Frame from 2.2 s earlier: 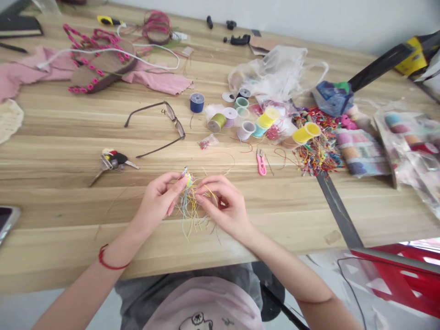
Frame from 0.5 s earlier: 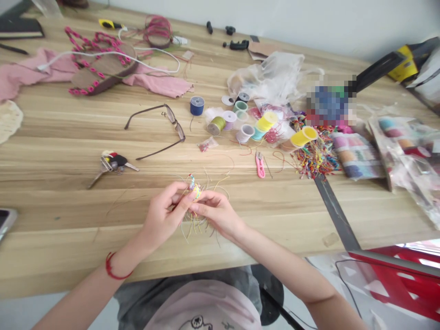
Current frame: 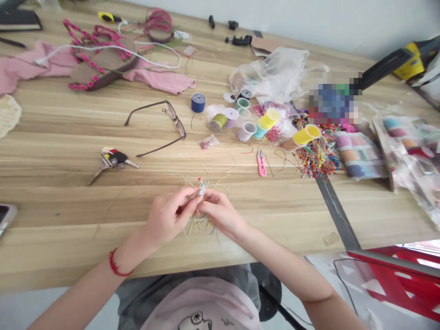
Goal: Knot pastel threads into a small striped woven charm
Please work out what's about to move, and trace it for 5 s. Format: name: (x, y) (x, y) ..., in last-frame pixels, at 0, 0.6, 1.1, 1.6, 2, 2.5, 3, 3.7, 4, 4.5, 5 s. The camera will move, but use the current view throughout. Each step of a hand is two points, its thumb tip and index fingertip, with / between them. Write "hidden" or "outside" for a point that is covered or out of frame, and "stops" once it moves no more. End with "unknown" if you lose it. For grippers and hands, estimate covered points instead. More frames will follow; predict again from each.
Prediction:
pastel woven charm with loose threads: (201, 192) (194, 186) (192, 184) (198, 188) (202, 191) (191, 184) (194, 183) (194, 185) (203, 190) (197, 187) (192, 184)
left hand: (198, 199)/(200, 194) (195, 188)/(191, 190) (193, 184)/(188, 187) (197, 195)/(197, 192) (201, 199)/(201, 197) (190, 185)/(189, 188) (193, 185)/(190, 188) (194, 188)/(191, 190) (201, 200)/(201, 197) (197, 193)/(196, 194) (195, 188)/(191, 191)
right hand: (191, 206)/(191, 202) (191, 201)/(196, 203) (239, 166)/(238, 175) (193, 201)/(196, 203) (207, 181)/(209, 197) (243, 163)/(248, 191) (195, 197)/(197, 197) (197, 196)/(196, 195) (195, 204)/(197, 208) (200, 193)/(201, 186) (230, 190)/(237, 212)

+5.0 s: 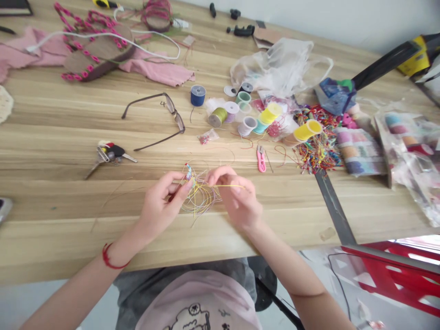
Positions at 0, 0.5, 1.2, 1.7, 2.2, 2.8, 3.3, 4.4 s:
left hand: (193, 183)/(190, 185) (196, 188)/(194, 189) (196, 188)/(195, 186) (195, 189)/(195, 185) (194, 188)/(193, 184) (194, 188)/(194, 185) (197, 191)/(196, 188) (196, 191)/(192, 192)
right hand: (229, 184)/(236, 207) (197, 189)/(203, 189) (195, 191)/(200, 191) (195, 191)/(198, 192) (196, 191)/(198, 194) (198, 192)/(198, 193) (192, 194)/(199, 198) (196, 192)/(198, 190)

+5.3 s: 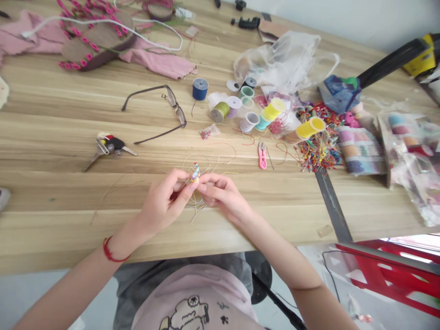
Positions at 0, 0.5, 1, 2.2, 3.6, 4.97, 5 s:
pastel woven charm with loose threads: (195, 177) (195, 177) (194, 178) (192, 176) (189, 175) (192, 186) (191, 186)
left hand: (196, 186)/(192, 187) (196, 186)/(191, 186) (196, 187)/(191, 189) (194, 179)/(188, 182) (189, 174)/(185, 180) (193, 174)/(187, 193) (193, 174)/(188, 194)
right hand: (197, 186)/(196, 186) (197, 186)/(198, 186) (198, 187)/(198, 189) (197, 186)/(200, 188) (203, 185)/(202, 184) (276, 146)/(262, 174) (275, 146)/(262, 174)

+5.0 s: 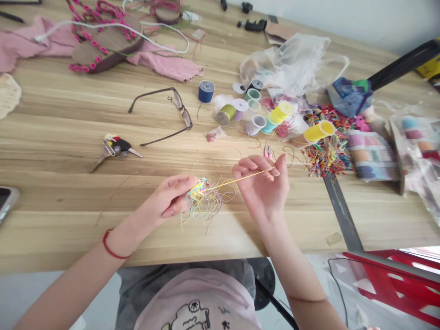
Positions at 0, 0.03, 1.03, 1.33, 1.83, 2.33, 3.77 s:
pastel woven charm with loose threads: (198, 189) (197, 190) (199, 198) (204, 200) (219, 207) (222, 217) (193, 194)
left hand: (199, 177)/(193, 196) (199, 177)/(193, 197) (206, 185)/(196, 203) (191, 180)/(193, 187) (193, 229)/(218, 221) (192, 233)/(206, 232) unknown
right hand: (286, 151)/(270, 179) (284, 150)/(269, 178) (201, 205)/(200, 189) (209, 200)/(209, 193) (224, 212)/(220, 202) (231, 229)/(224, 208) (211, 201)/(209, 202)

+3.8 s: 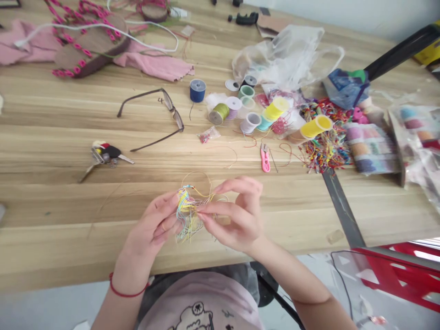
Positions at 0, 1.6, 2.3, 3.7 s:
right hand: (205, 208)/(203, 209) (199, 206)/(196, 207) (197, 218)/(205, 223) (191, 206)/(189, 206)

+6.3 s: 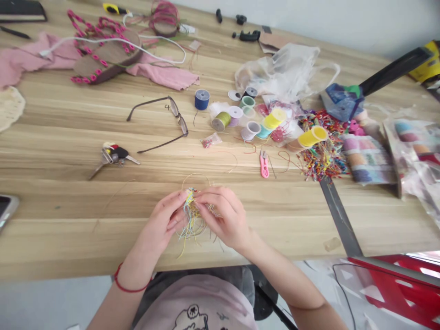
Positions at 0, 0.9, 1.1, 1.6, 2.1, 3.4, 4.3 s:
left hand: (192, 191)/(192, 202) (185, 188)/(179, 207) (186, 190)/(182, 207) (189, 191)/(185, 206) (191, 192)/(183, 209) (191, 193)/(186, 206) (188, 195)/(187, 202)
right hand: (200, 204)/(196, 202) (196, 202)/(194, 202) (189, 210)/(191, 204) (199, 203)/(198, 204) (220, 195)/(226, 216) (209, 214)/(210, 195) (192, 222)/(200, 204)

